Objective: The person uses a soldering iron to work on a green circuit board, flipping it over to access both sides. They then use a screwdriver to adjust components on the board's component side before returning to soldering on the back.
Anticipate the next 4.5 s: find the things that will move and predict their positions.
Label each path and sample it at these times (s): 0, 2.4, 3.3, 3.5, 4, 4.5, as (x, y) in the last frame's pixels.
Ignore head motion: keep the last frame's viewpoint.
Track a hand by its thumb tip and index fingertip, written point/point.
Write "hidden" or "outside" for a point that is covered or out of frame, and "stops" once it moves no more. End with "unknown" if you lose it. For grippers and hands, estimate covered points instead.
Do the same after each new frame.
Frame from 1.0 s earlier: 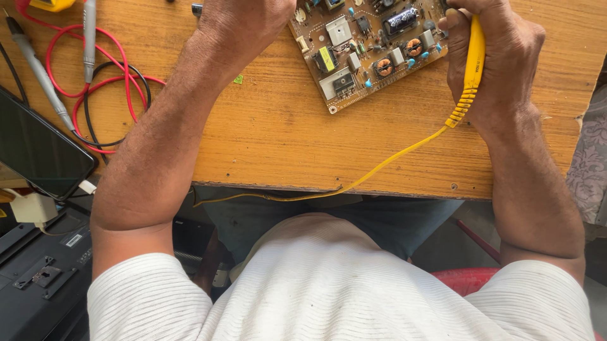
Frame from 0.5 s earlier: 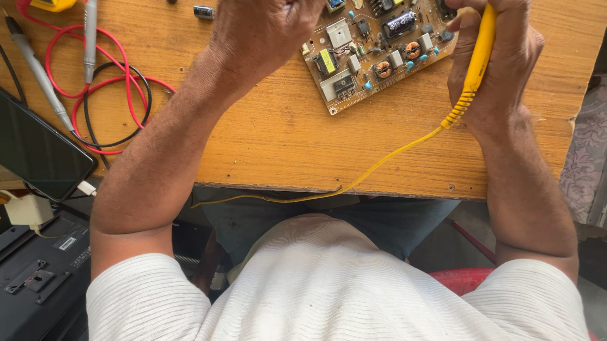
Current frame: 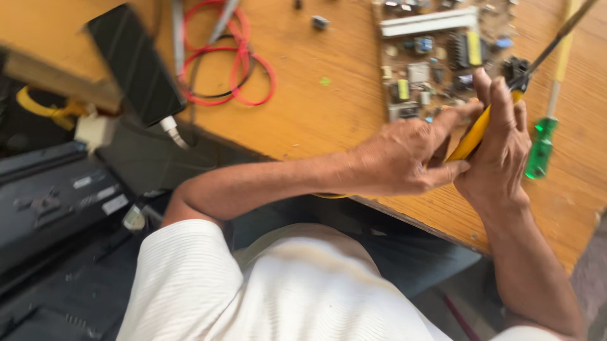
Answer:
green-handled screwdriver: (560, 66) (582, 84) (464, 77) (517, 89) (517, 110) (467, 139)
right hand: (447, 126)/(502, 84) outside/(603, 68) unknown

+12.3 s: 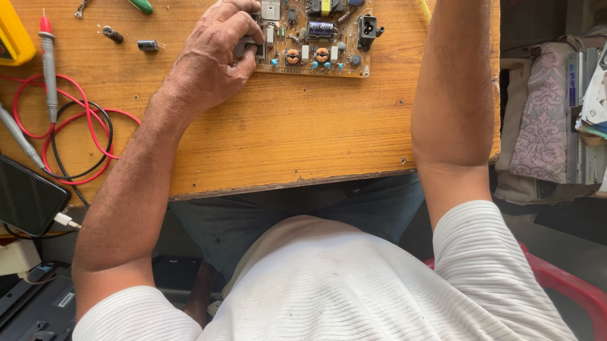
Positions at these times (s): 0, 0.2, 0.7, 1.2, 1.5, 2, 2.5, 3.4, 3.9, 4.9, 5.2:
green and brown circuit board: (308, 24) (308, 24) (308, 24) (308, 24) (308, 24) (308, 24) (308, 24) outside outside outside outside
left hand: (253, 53)/(256, 44) (250, 52)/(255, 42) (249, 45)/(255, 37) (249, 43)/(254, 34) outside/(228, 1) outside unknown
right hand: (366, 19)/(369, 12) (368, 26)/(370, 19) (348, 45)/(340, 33) (367, 5)/(369, 10) outside outside outside outside outside outside outside

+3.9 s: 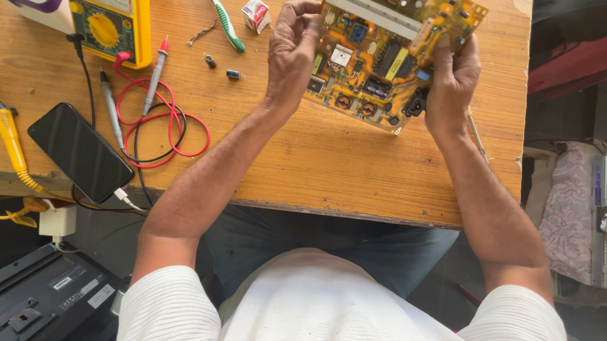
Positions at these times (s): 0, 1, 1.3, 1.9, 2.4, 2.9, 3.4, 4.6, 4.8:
yellow soldering iron: (7, 127) (7, 127) (7, 127) (7, 127) (7, 127) (7, 127) (7, 127) (23, 160) outside
green and brown circuit board: (389, 55) (401, 50) (400, 48) (422, 30) (340, 81) (343, 75) (348, 63) (258, 69) (262, 39)
left hand: (318, 22)/(325, 14) (335, 26)/(332, 15) (344, 33)/(337, 25) (336, 25)/(331, 27) (296, 1)/(328, 10) (310, 15)/(331, 7) (326, 0)/outside outside outside
right hand: (442, 40)/(436, 43) (462, 48)/(459, 51) (465, 29)/(458, 25) (490, 65)/(499, 52) (336, 161)/(330, 132) (330, 146)/(331, 132) (223, 128)/(217, 119) (18, 148)/(11, 145) outside

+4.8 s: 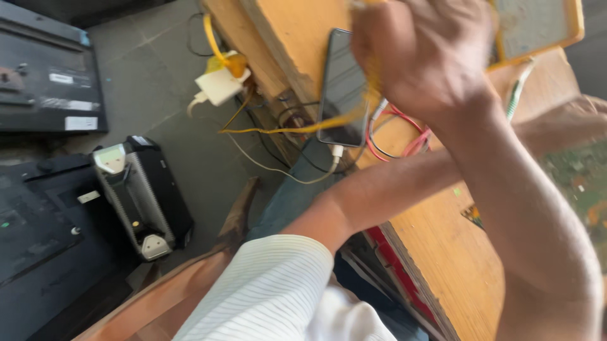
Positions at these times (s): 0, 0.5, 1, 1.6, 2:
yellow soldering iron: (365, 14) outside outside outside (569, 338)
green and brown circuit board: (574, 189) (533, 225) (524, 219) (556, 232) (559, 230)
left hand: (600, 138)/(604, 152) (573, 168)/(574, 175) (552, 157)/(556, 148) (591, 172)/(594, 181) (594, 167)/(594, 178)
right hand: (370, 39)/(376, 39) outside outside outside outside

